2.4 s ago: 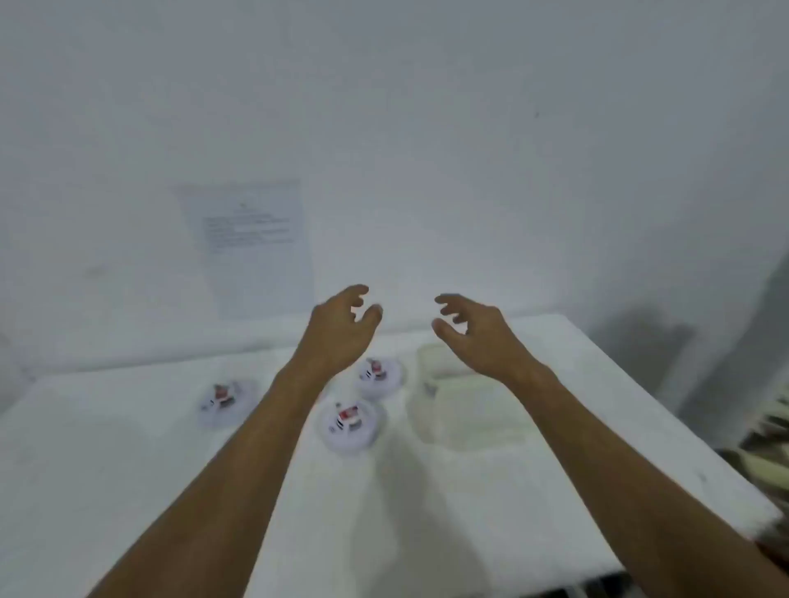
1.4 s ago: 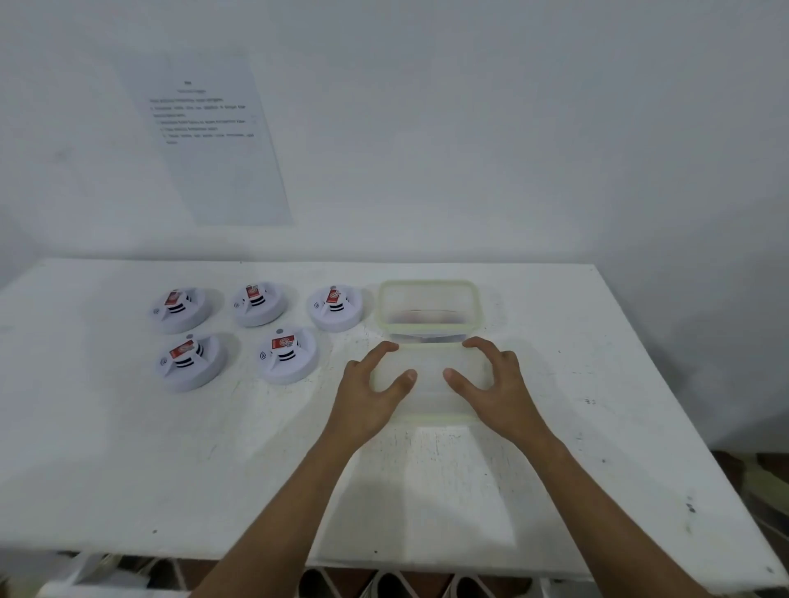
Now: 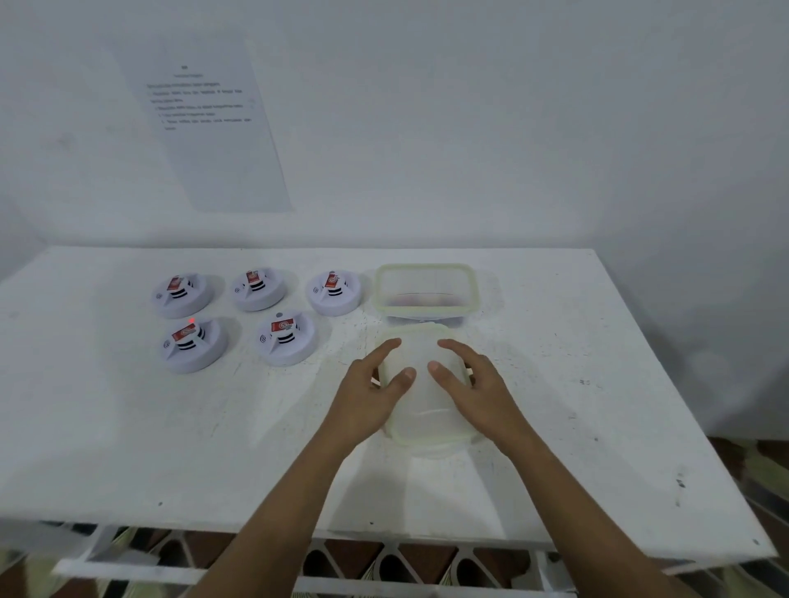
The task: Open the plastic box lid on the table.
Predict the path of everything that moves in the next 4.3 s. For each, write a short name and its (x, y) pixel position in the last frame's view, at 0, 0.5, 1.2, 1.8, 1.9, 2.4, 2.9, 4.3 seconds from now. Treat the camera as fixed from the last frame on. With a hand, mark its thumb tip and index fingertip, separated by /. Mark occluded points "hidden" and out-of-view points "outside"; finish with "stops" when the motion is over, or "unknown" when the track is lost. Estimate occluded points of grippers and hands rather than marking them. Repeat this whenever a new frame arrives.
translucent green-rimmed lid: (427, 387) (428, 386) (430, 364) (433, 352) (436, 348) (435, 458) (430, 452) (430, 452)
clear plastic box: (427, 401) (428, 399) (430, 378) (431, 361) stops
left hand: (414, 364)/(403, 335) (413, 366)/(401, 338) (392, 350)/(376, 333) (414, 344)/(391, 313) (415, 347)/(390, 310) (413, 461)/(384, 412) (391, 399)/(371, 364) (418, 275)/(402, 259)
right hand: (431, 360)/(436, 335) (420, 363)/(430, 336) (454, 354)/(464, 331) (459, 349)/(472, 313) (464, 350)/(481, 309) (462, 470)/(475, 413) (463, 412)/(484, 369) (445, 281)/(457, 261)

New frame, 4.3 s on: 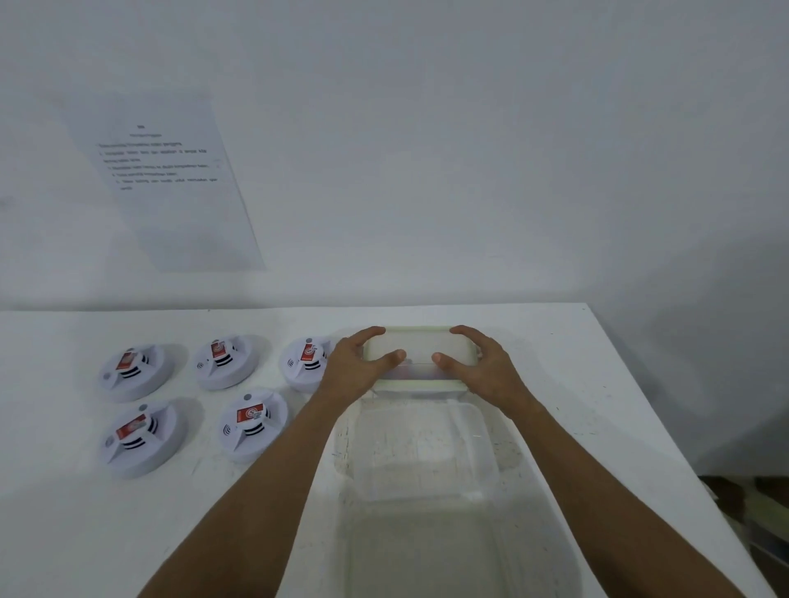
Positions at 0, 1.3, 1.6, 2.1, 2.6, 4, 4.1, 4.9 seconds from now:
translucent green-rimmed lid: (419, 355) (417, 353) (416, 350) (409, 353) (413, 353) (425, 587) stops
clear plastic box of colourful batteries: (419, 371) (417, 368) (416, 366) (409, 367) (413, 374) (412, 404) (412, 404) (411, 369)
left hand: (406, 351)/(387, 329) (412, 333)/(405, 314) (406, 327)/(396, 308) (393, 325)/(382, 296) (386, 339)/(363, 321) (386, 592)/(346, 522) (377, 545)/(343, 481) (379, 390)/(374, 384)
right hand: (435, 355)/(448, 330) (415, 336)/(419, 318) (414, 336)/(419, 314) (415, 335)/(428, 305) (440, 342)/(449, 324) (458, 588)/(486, 506) (469, 548)/(493, 474) (441, 398)/(446, 378)

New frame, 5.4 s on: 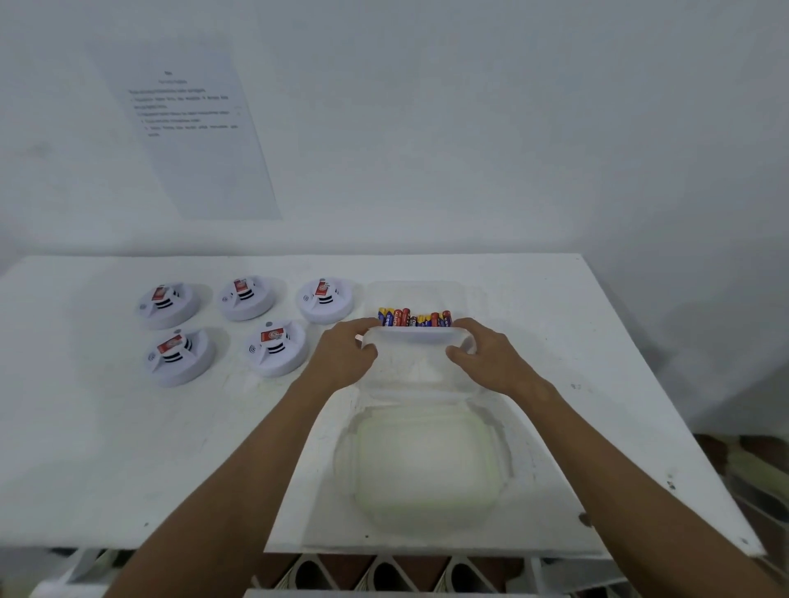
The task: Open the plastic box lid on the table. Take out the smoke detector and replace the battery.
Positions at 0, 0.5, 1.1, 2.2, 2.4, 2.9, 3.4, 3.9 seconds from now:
clear plastic box: (417, 364) (419, 365) (419, 365) (387, 372) stops
left hand: (369, 344)/(381, 318) (375, 334)/(378, 319) (367, 342)/(378, 319) (305, 307)/(300, 291) (257, 317)/(249, 290) (255, 383)/(254, 353) (253, 352)/(247, 300) (266, 363)/(269, 309)
right hand: (448, 346)/(450, 323) (457, 343)/(452, 323) (463, 347)/(452, 323) (355, 318)/(362, 276) (298, 328)/(308, 288) (266, 388)/(280, 338) (270, 370)/(276, 298) (292, 383)/(280, 307)

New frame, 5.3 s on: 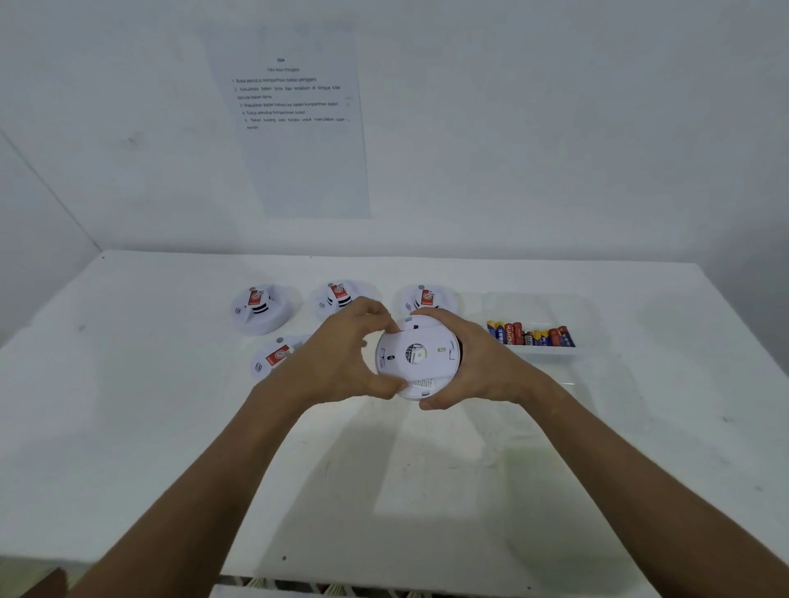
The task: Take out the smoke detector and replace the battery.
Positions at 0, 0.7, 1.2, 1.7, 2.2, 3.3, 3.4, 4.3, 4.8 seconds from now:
round white smoke detector: (418, 356) (498, 357) (508, 363) (541, 369) (553, 359) (588, 360) (588, 363) (585, 363) (576, 365)
white mounting plate: (417, 354) (403, 395) (415, 394) stops
black AA battery: hidden (473, 352) (481, 357) (515, 364) (534, 352) (509, 360) (514, 368) (507, 402) (507, 402)
black AA battery: hidden (488, 355) (495, 359) (532, 366) (549, 355) (590, 354) (588, 357) (586, 356) (581, 354)
left hand: (408, 389)/(403, 331) (403, 429)/(382, 399) (479, 378)/(484, 350) (511, 381)/(523, 345) (542, 368)/(530, 353) (519, 350)/(510, 345) (523, 361)/(516, 353) (537, 351)/(530, 334) (584, 374)/(579, 339)
right hand: (423, 402)/(411, 322) (509, 412)/(487, 326) (514, 417)/(495, 329) (554, 421)/(526, 335) (563, 411)/(546, 326) (601, 411)/(588, 327) (600, 413)/(587, 329) (597, 413)/(585, 327) (592, 416)/(575, 325)

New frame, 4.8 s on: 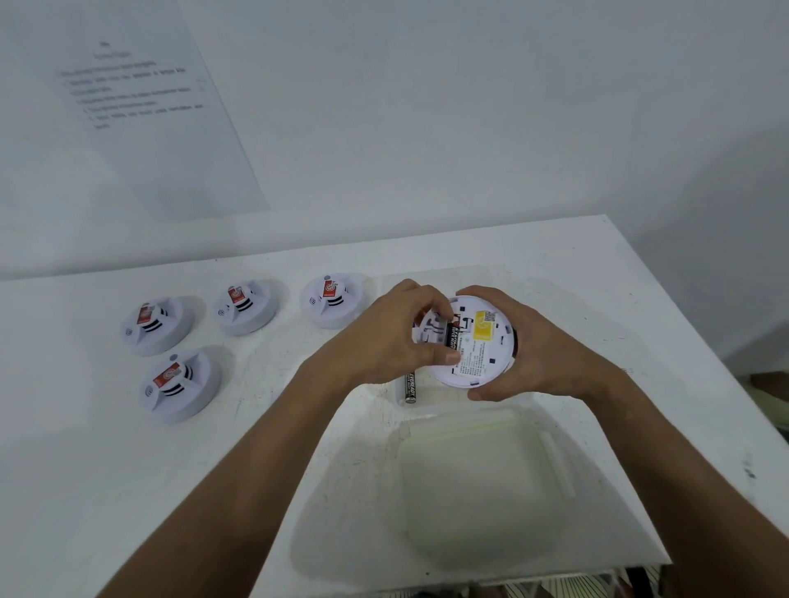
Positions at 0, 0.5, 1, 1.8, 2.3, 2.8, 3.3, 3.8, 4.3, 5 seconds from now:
round white smoke detector: (467, 342) (467, 340) (470, 340) (489, 335) (498, 334) (534, 319) (515, 316) (511, 313) (495, 309) (486, 308)
black AA battery: (452, 334) (451, 335) (454, 334) (418, 372) (418, 393) stops
blue and yellow AA battery: (401, 316) (401, 316) (401, 316) (401, 316) (401, 316) (401, 316) (400, 317) (401, 318) (461, 286) (460, 299)
left hand: (459, 354)/(454, 318) (458, 353)/(456, 312) (461, 351)/(452, 314) (433, 357)/(423, 355) (422, 365)/(416, 356) (407, 305)/(399, 291) (409, 321)/(402, 299) (408, 320)/(396, 299) (472, 290)/(463, 279) (471, 315)/(441, 280)
right hand: (472, 396)/(453, 303) (470, 392)/(450, 301) (475, 394)/(454, 305) (494, 388)/(478, 302) (503, 387)/(484, 301) (543, 375)/(518, 287) (523, 370)/(500, 286) (516, 363)/(494, 282) (498, 357)/(478, 278) (495, 359)/(471, 277)

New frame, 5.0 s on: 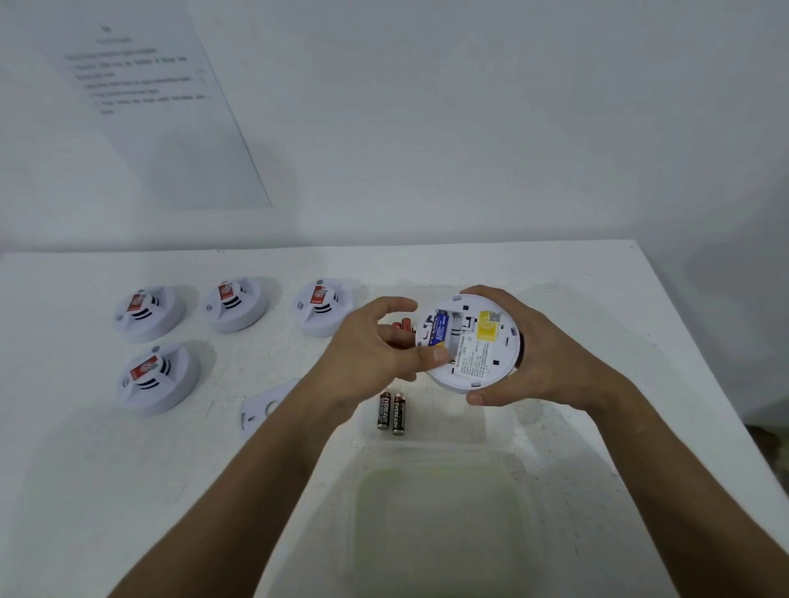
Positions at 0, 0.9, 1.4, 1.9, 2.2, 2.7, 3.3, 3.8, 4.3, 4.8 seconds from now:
round white smoke detector: (470, 342) (473, 349) (471, 348) (447, 357) (434, 367) (328, 387) (309, 387) (309, 390) (277, 382) (267, 374)
white mounting plate: (264, 408) (264, 408) (264, 408) (264, 408) (264, 408) (264, 408) (274, 409) (256, 404) (265, 376) (273, 369)
blue and yellow AA battery: (439, 330) (446, 340) (444, 339) (414, 360) (401, 365) (297, 389) (279, 381) (283, 384) hidden hidden
blue and yellow AA battery: hidden (388, 332) (385, 313) (426, 341) (415, 365) (300, 391) (286, 385) (288, 388) hidden hidden
left hand: (448, 351)/(423, 305) (393, 343)/(391, 316) (394, 309)/(387, 298) (432, 330)/(427, 313) (426, 421)/(419, 326) (304, 452)/(318, 354) (264, 449)/(262, 379) (242, 442)/(221, 427) (237, 422)/(255, 357) (235, 410)/(270, 335)
right hand: (471, 400)/(457, 305) (474, 404)/(463, 312) (474, 403)/(461, 311) (449, 417)/(430, 316) (446, 431)/(415, 326) (340, 454)/(315, 344) (303, 455)/(304, 346) (304, 458)/(305, 351) (280, 442)/(270, 340) (271, 429)/(265, 332)

